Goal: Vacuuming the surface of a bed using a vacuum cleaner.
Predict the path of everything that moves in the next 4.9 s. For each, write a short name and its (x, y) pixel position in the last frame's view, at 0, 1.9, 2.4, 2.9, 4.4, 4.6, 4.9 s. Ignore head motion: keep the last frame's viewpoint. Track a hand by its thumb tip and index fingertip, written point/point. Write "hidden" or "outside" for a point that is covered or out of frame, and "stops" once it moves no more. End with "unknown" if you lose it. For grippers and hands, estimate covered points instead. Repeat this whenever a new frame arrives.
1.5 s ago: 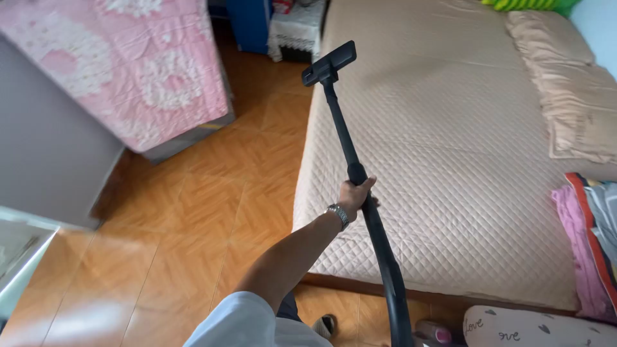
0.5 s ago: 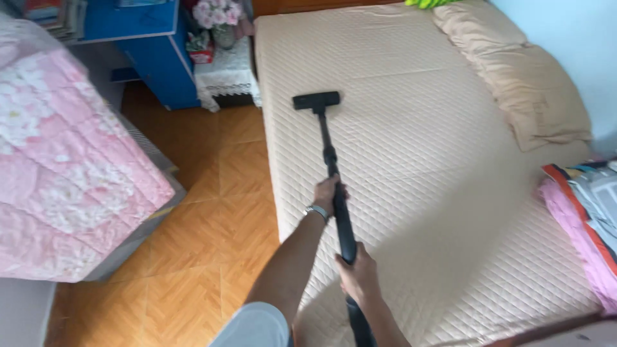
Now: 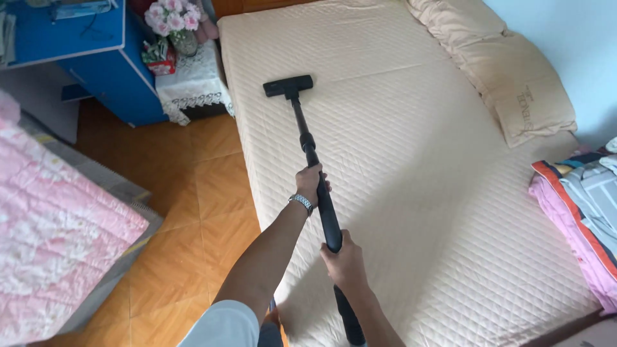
black vacuum wand with floor nozzle and hose: (318, 178) (313, 123) (321, 110) (303, 113) (275, 69) (274, 61) (277, 61)
left hand: (322, 164)/(322, 169) (315, 106)/(314, 113) (319, 91)/(318, 98) (306, 97)/(306, 104) (283, 62)/(284, 74) (282, 53)/(282, 65) (285, 52)/(280, 61)

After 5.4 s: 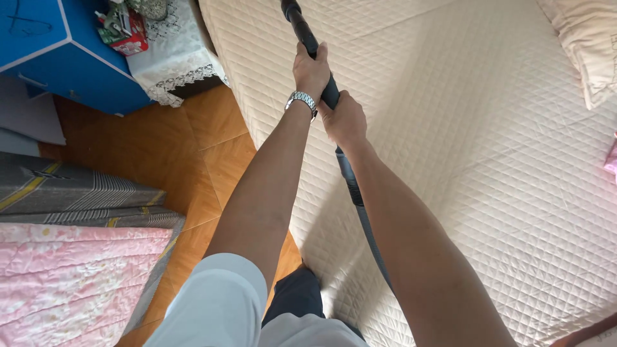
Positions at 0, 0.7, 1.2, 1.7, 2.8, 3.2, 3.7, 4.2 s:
black vacuum wand with floor nozzle and hose: (317, 63) (361, 63) (411, 55) (458, 68) (489, 75) (452, 72) (391, 74) (326, 86)
left hand: (325, 44)/(310, 43) (370, 49)/(355, 47) (418, 41)/(404, 36) (467, 54)/(453, 50) (495, 74)/(479, 50) (460, 70)/(438, 45) (399, 71)/(377, 49) (335, 83)/(313, 63)
right hand: (314, 103)/(332, 109) (356, 100)/(374, 110) (403, 90)/(417, 101) (447, 99)/(457, 113) (470, 112)/(476, 120) (438, 113)/(444, 120) (385, 120)/(389, 122) (323, 134)/(331, 136)

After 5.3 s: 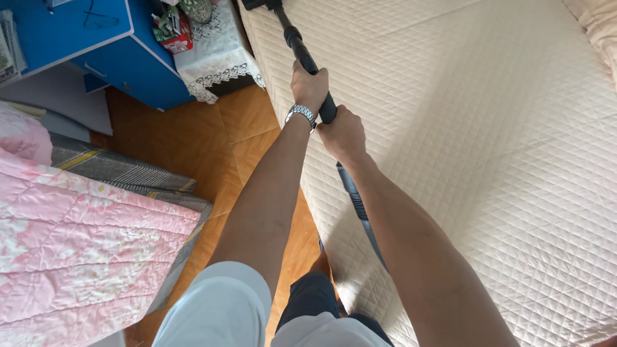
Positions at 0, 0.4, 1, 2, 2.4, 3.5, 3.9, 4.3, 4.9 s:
black vacuum wand with floor nozzle and hose: (314, 77) (339, 92) (349, 105) (375, 206) (389, 221) (330, 107) (348, 102) (406, 138) (481, 216)
left hand: (323, 71)/(305, 62) (347, 70)/(328, 70) (349, 85)/(343, 85) (376, 182)/(357, 168) (389, 199)/(359, 182) (336, 94)/(330, 90) (353, 90)/(347, 88) (410, 122)/(400, 116) (481, 196)/(457, 173)
right hand: (321, 126)/(333, 123) (353, 150)/(364, 146) (367, 174)/(379, 169) (404, 296)/(417, 289) (414, 318)/(430, 316) (339, 168)/(354, 171) (356, 166)/(371, 171) (408, 206)/(422, 213) (486, 304)/(502, 310)

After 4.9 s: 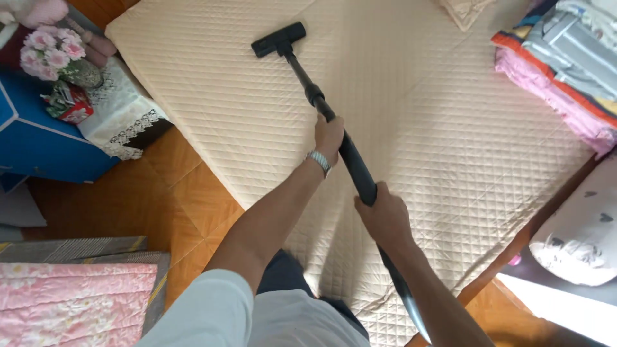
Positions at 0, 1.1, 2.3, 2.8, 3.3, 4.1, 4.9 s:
black vacuum wand with floor nozzle and hose: (339, 133) (316, 56) (356, 121) (370, 161) (368, 114) (357, 45) (369, 71)
left hand: (340, 119)/(323, 110) (320, 52)/(306, 46) (360, 111)/(338, 99) (373, 149)/(350, 135) (373, 106)/(353, 95) (363, 43)/(350, 36) (376, 64)/(355, 53)
right hand: (356, 196)/(373, 197) (322, 109)/(335, 114) (362, 182)/(376, 189) (374, 231)/(389, 239) (365, 174)/(379, 182) (354, 100)/(365, 108) (365, 126)/(378, 134)

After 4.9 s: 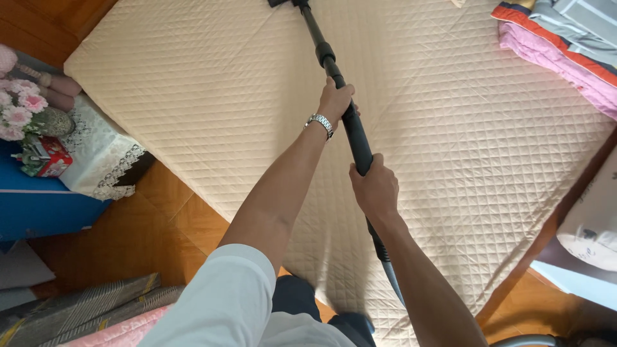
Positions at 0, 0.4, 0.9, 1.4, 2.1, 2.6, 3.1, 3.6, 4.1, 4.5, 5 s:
black vacuum wand with floor nozzle and hose: (345, 100) (364, 158) (364, 196) (364, 149) (366, 80) (362, 56) (373, 94) (400, 178) (408, 184) (422, 159) (426, 130)
left hand: (351, 90)/(327, 77) (370, 145)/(340, 126) (370, 178)/(340, 158) (370, 137)/(345, 121) (372, 74)/(349, 63) (368, 48)/(351, 41) (381, 85)/(363, 74) (409, 161)/(387, 143) (414, 169)/(388, 148) (430, 147)/(403, 128) (434, 120)/(410, 101)
right hand: (352, 166)/(367, 172) (372, 236)/(386, 242) (373, 280)/(391, 286) (368, 226)/(386, 233) (364, 146)/(380, 152) (360, 120)/(374, 125) (371, 161)/(386, 168) (397, 256)/(415, 264) (401, 264)/(418, 271) (410, 232)/(426, 241) (413, 203)/(429, 211)

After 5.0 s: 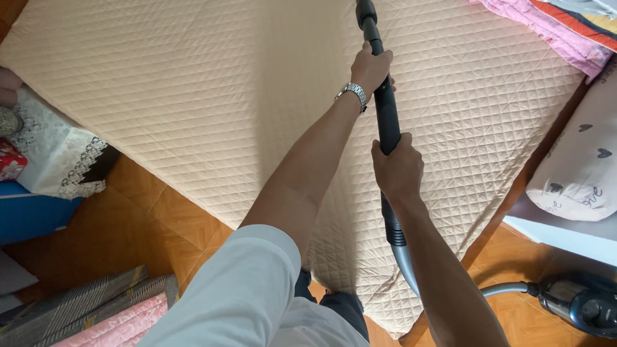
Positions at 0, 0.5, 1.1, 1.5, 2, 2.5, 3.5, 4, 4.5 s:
black vacuum wand with floor nozzle and hose: (381, 67) (389, 104) (445, 199) (460, 235) (439, 163) (429, 120) (484, 258) (479, 311) (482, 214)
left hand: (389, 57)/(365, 42) (399, 88)/(373, 71) (456, 180)/(421, 150) (476, 225)/(430, 185) (454, 152)/(415, 127) (442, 108)/(413, 89) (500, 249)/(456, 202) (508, 324)/(460, 259) (492, 203)/(474, 191)
right hand: (375, 143)/(392, 149) (386, 179)/(402, 185) (439, 283)/(457, 291) (453, 330)/(469, 343) (427, 244)/(445, 258) (411, 193)/(428, 202) outside outside (445, 304)/(456, 313)

